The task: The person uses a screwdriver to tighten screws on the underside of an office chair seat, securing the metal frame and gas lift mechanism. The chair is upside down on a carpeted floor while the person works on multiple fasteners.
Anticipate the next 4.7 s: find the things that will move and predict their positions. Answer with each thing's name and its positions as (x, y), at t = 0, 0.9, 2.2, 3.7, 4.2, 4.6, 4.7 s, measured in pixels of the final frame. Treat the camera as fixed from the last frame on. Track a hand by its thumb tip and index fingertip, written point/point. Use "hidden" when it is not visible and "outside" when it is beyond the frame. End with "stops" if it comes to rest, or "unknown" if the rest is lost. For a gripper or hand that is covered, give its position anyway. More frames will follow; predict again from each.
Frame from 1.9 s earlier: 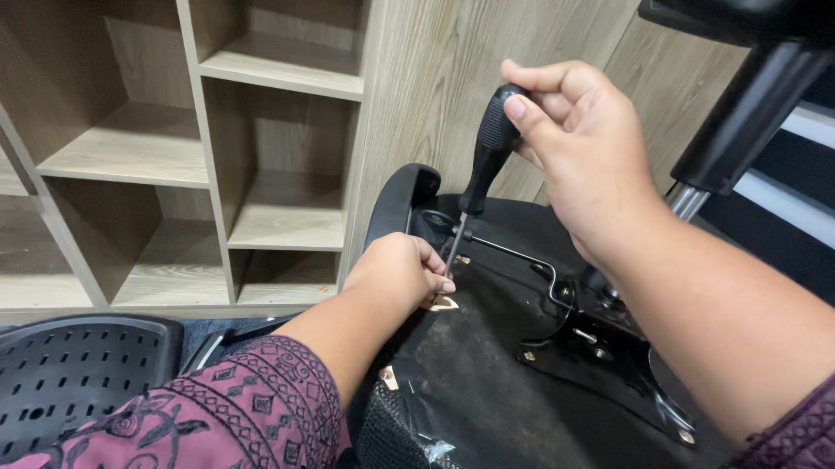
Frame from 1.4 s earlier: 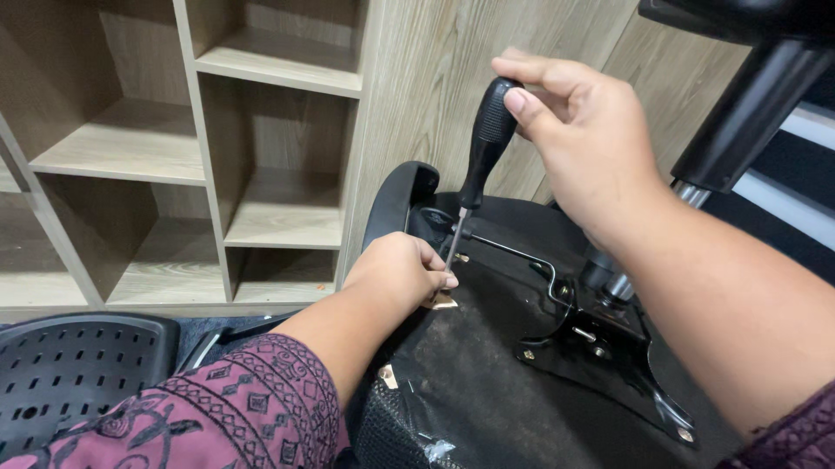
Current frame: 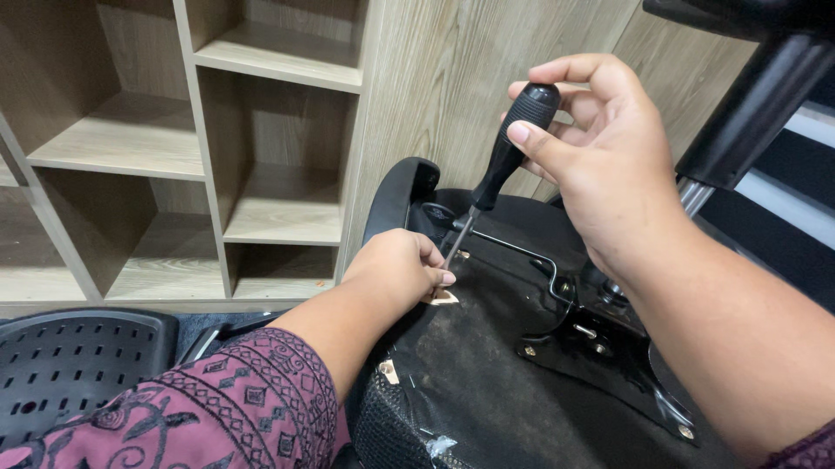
black-handled screwdriver: (497, 175) (467, 168) (498, 188) (484, 178) (477, 204) (503, 195) (508, 189)
left hand: (451, 282)/(440, 280) (447, 279)/(441, 278) (453, 294)/(440, 289) (457, 285)/(442, 286) (458, 298)/(443, 295) (441, 300)/(440, 283) (440, 299)/(438, 284)
right hand: (515, 127)/(536, 76) (481, 78)/(472, 69) (510, 133)/(545, 90) (496, 117)/(516, 84) (480, 117)/(498, 107) (519, 144)/(550, 95) (530, 138)/(564, 90)

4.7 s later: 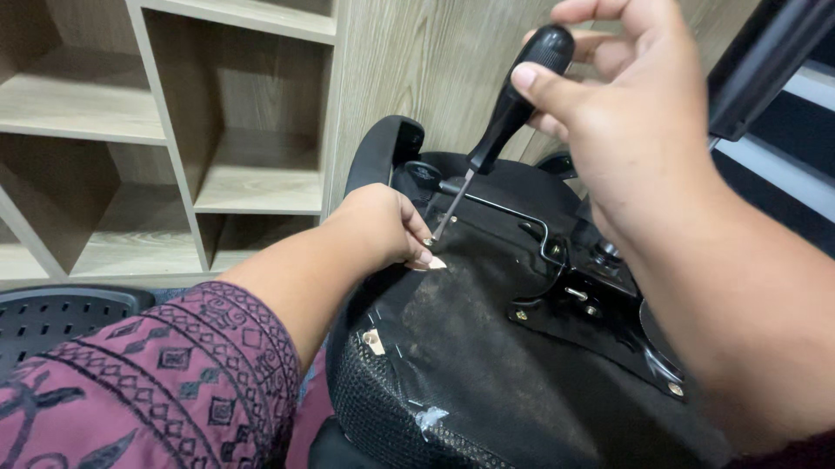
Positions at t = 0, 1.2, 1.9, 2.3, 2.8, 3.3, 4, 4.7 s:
black-handled screwdriver: (496, 134) (497, 131) (482, 130) (478, 113) (465, 112) (468, 117) (484, 120) (476, 155)
left hand: (426, 261)/(424, 246) (427, 261)/(421, 250) (438, 250)/(426, 247) (432, 238)/(420, 236) (433, 236)/(421, 236) (439, 231)/(420, 239) (440, 245)/(427, 239) (436, 256)/(424, 247)
right hand: (520, 74)/(558, 16) (539, 71)/(566, 5) (522, 70)/(520, 7) (513, 34)/(512, 2) (493, 41)/(481, 2) (497, 32)/(492, 1) (518, 32)/(513, 11) (486, 83)/(508, 65)

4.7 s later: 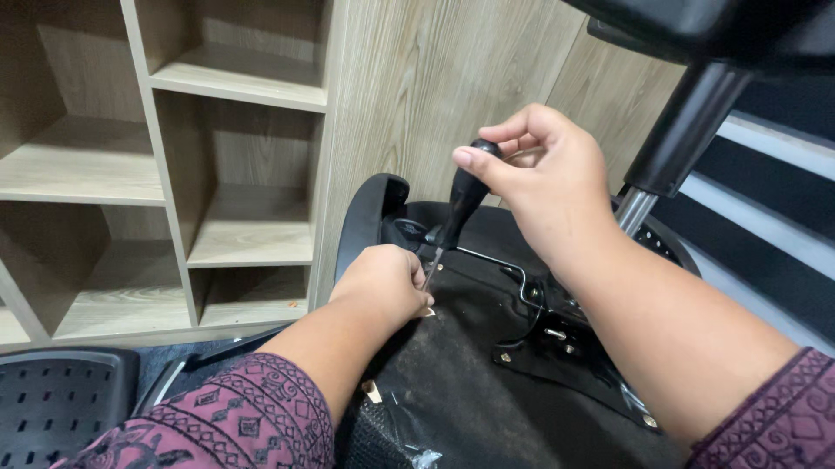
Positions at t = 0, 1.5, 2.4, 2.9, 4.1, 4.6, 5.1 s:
black-handled screwdriver: (457, 216) (403, 171) (406, 178) (415, 178) (423, 181) (431, 187) (405, 184)
left hand: (425, 305)/(414, 298) (423, 170)/(394, 139) (421, 179)/(401, 143) (432, 181)/(414, 141) (449, 119)/(418, 88) (479, 124)/(450, 90) (420, 115)/(410, 94)
right hand: (463, 157)/(481, 141) (408, 303)/(414, 292) (413, 303)/(413, 296) (412, 303)/(412, 297) (418, 286)/(417, 295) (419, 290)/(413, 296) (417, 295)/(412, 293)

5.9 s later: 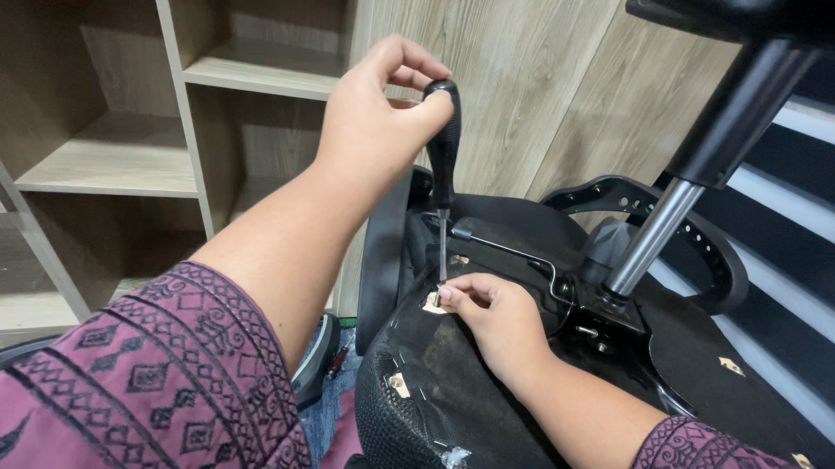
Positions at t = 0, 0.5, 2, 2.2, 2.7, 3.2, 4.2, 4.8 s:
black-handled screwdriver: (442, 179) (462, 177) (464, 180) (468, 177) (471, 187) (466, 178) (458, 179) (455, 179)
left hand: (446, 99)/(437, 77) (483, 110)/(472, 75) (504, 119)/(490, 74) (503, 117)/(486, 77) (513, 134)/(506, 83) (503, 156)/(491, 80) (490, 115)/(480, 68) (481, 108)/(473, 74)

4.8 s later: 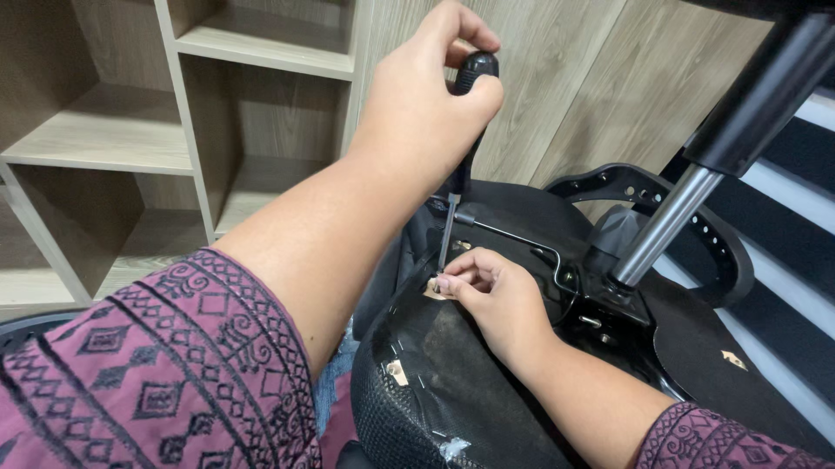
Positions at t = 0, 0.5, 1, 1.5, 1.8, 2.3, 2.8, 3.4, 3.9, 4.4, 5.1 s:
black-handled screwdriver: (463, 159) (471, 161) (482, 159) (495, 165) (504, 155) (506, 154) (492, 149) (493, 152) (501, 158) (497, 152) (506, 159)
left hand: (495, 83)/(487, 44) (506, 111)/(491, 54) (501, 130)/(527, 46) (518, 147)/(529, 35) (523, 193)/(501, 80) (450, 276)/(445, 268) (459, 273)/(452, 269) (457, 274)/(465, 269) (455, 278)/(459, 272) stops
right hand: (443, 281)/(444, 281) (445, 279)/(447, 278) (457, 265)/(454, 259) (555, 70)/outside (540, 54)/(540, 44) (543, 80)/(531, 52) (518, 62)/(507, 40) (512, 73)/(526, 53) (529, 60)/(541, 55) (546, 61)/(533, 50) (534, 64)/(540, 57)

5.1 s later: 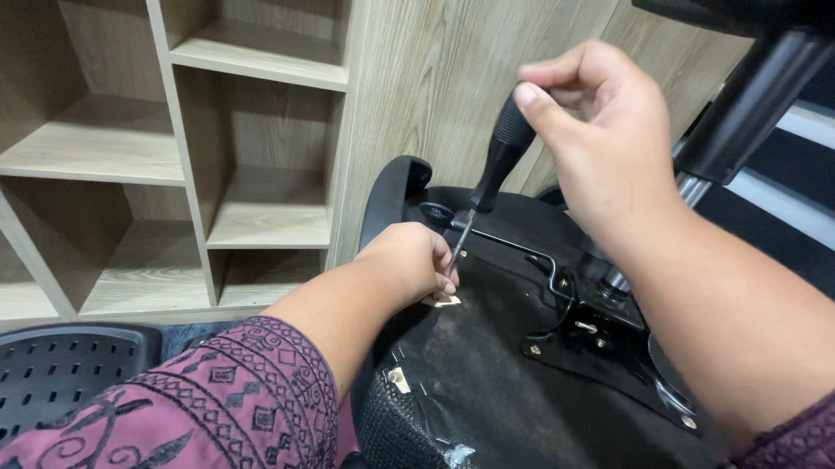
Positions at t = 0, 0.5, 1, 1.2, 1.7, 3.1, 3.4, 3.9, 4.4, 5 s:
black-handled screwdriver: (493, 176) (490, 177) (484, 173) (486, 179) (487, 186) (457, 200) (433, 184) (366, 138) (349, 185) (366, 188)
small metal screw: (432, 291) (432, 291) (432, 291) (432, 291) (432, 291) (432, 291) (432, 291) (432, 291) (409, 285) (414, 276)
left hand: (449, 289)/(449, 286) (446, 292)/(451, 284) (446, 291)/(447, 286) (446, 289)/(447, 282) (479, 241)/(464, 204) (480, 153)/(456, 130) (461, 128)/(432, 110) (331, 58)/(307, 63) (322, 122)/(300, 121) (353, 131)/(331, 123)
right hand: (518, 89)/(523, 82) (533, 94)/(521, 79) (509, 100)/(502, 65) (505, 111)/(513, 80) (507, 115)/(516, 90) (476, 127)/(464, 109) (461, 167)/(451, 117) (412, 289)/(420, 252) (413, 289)/(411, 280) (407, 289)/(405, 278)

